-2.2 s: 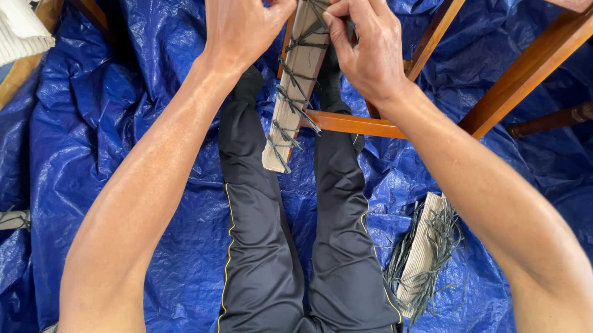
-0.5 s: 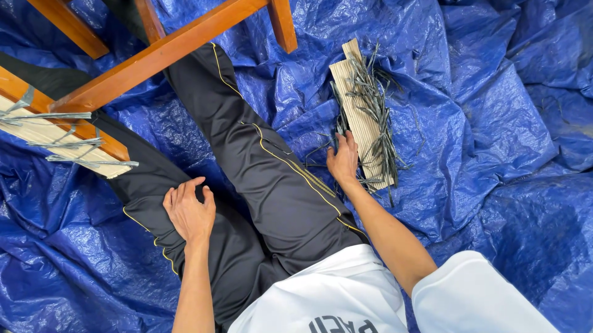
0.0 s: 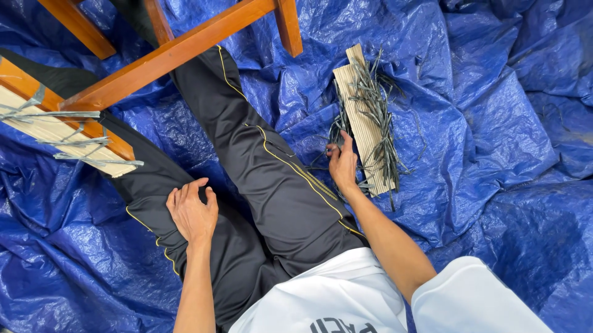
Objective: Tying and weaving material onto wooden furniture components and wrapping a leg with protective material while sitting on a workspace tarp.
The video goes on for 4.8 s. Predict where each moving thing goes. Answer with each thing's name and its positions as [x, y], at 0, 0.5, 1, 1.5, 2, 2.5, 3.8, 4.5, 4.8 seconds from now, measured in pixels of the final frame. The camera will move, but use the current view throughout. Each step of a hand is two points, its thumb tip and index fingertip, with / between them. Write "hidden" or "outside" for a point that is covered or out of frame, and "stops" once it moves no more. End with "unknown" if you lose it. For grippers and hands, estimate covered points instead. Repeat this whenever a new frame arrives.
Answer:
grey-green plastic tie strip: hidden [335, 146] [266, 147] [207, 188] [131, 31] hidden hidden outside outside
left hand: [209, 188]/[205, 181] [207, 190]/[204, 182] [211, 180]/[218, 174] [178, 176]/[189, 168] outside outside outside outside outside
right hand: [336, 148]/[341, 131] [338, 144]/[342, 132] [277, 156]/[275, 140] [224, 196]/[223, 194] [155, 49]/[159, 65] outside outside outside outside

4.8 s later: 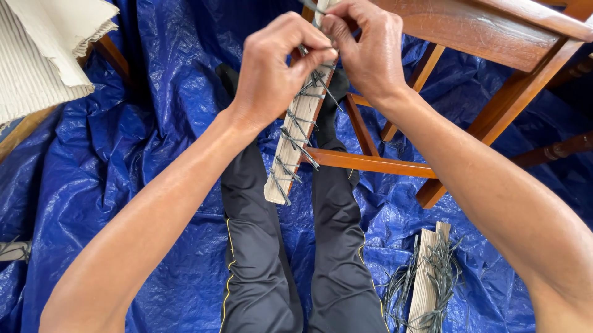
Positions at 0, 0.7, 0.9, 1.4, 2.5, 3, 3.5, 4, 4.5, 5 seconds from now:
grey-green plastic tie strip: [317, 11] [324, 31] [321, 33] [313, 32] [320, 21] [319, 32] [318, 40] [326, 37] [325, 36] [325, 25]
left hand: [331, 42]/[317, 41] [309, 15]/[311, 26] [312, 9]/[311, 23] [305, 17]/[311, 34] [323, 27]/[311, 27] [328, 28]/[310, 22] [311, 26]/[309, 23] [323, 38]/[313, 25] [314, 28]/[310, 22] [313, 19]/[311, 18]
right hand: [325, 15]/[330, 16] [325, 35]/[317, 25] [332, 35]/[326, 25] [324, 35]/[317, 32] [324, 14]/[324, 12] [336, 20]/[337, 30] [328, 29]/[325, 27] [336, 38]/[336, 31] stops

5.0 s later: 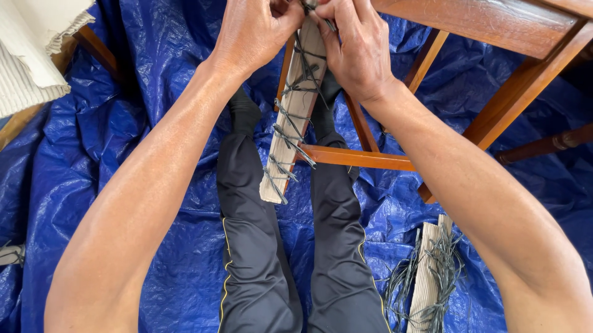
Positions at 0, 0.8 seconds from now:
left hand: [299, 4]/[297, 3] [223, 242]/[220, 231]
right hand: [322, 22]/[323, 12] [375, 328]/[377, 326]

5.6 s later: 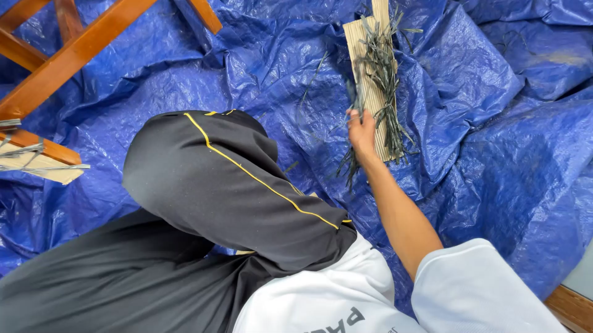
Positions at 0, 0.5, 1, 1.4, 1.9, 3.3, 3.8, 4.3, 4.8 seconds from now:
long corrugated cardboard strip: [371, 91] [371, 91] [371, 91] [377, 82] [383, 87] outside outside outside outside
grey-green plastic tie strip: hidden hidden hidden hidden [379, 90] outside outside outside hidden
bunch of loose plastic tie strips: [355, 125] [351, 98] [346, 65] stops
right hand: [352, 111]/[347, 114] [348, 93]/[358, 82] [365, 111]/[388, 88] [369, 114]/[390, 94] [385, 95]/[389, 92] outside outside outside outside

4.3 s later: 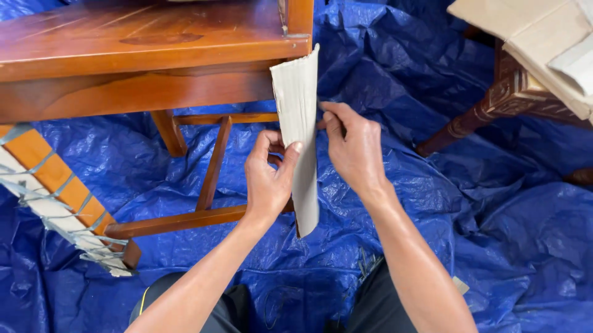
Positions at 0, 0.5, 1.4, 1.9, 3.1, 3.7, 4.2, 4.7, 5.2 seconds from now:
long corrugated cardboard strip: [300, 139] [290, 132] [290, 134] [292, 141] [291, 151] [278, 138] [269, 144] [271, 141] [274, 143]
grey-green plastic tie strip: [321, 105] hidden hidden [329, 115] [279, 118] [311, 114] [290, 119] [266, 113] [292, 111]
left hand: [300, 144]/[289, 144] [295, 133]/[282, 128] [287, 87]/[308, 87] [285, 86]/[302, 85] [291, 103]/[291, 97] [290, 112]/[297, 88] [289, 110]/[290, 100] [285, 103]/[282, 98] [293, 118]/[281, 116]
right hand: [328, 111]/[324, 102] [319, 110]/[311, 99] [290, 96]/[300, 99] [292, 98]/[307, 99] [303, 86]/[327, 96] [308, 95]/[310, 96] [320, 91]/[309, 85] [289, 105]/[290, 101] [301, 93]/[305, 92]

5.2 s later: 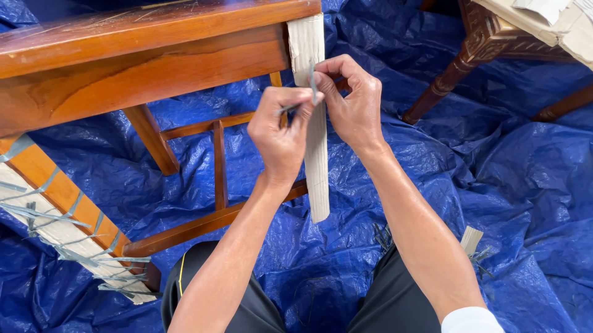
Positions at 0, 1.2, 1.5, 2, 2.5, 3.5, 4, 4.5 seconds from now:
grey-green plastic tie strip: [311, 91] [318, 96] [320, 99] [313, 82] [315, 80] [317, 70] [318, 74] [310, 73]
left hand: [317, 96]/[306, 95] [306, 93]/[302, 88] [310, 76]/[310, 103] [280, 85]/[288, 88] [286, 79]/[291, 91] [316, 81]/[308, 87] [307, 70]/[295, 76] [314, 78]/[306, 78]
right hand: [314, 73]/[317, 71] [318, 92]/[313, 83] [315, 91]/[315, 86] [326, 74]/[332, 77] [340, 57]/[344, 71] [310, 79]/[316, 76] [324, 72]/[324, 73] [309, 72]/[316, 76]

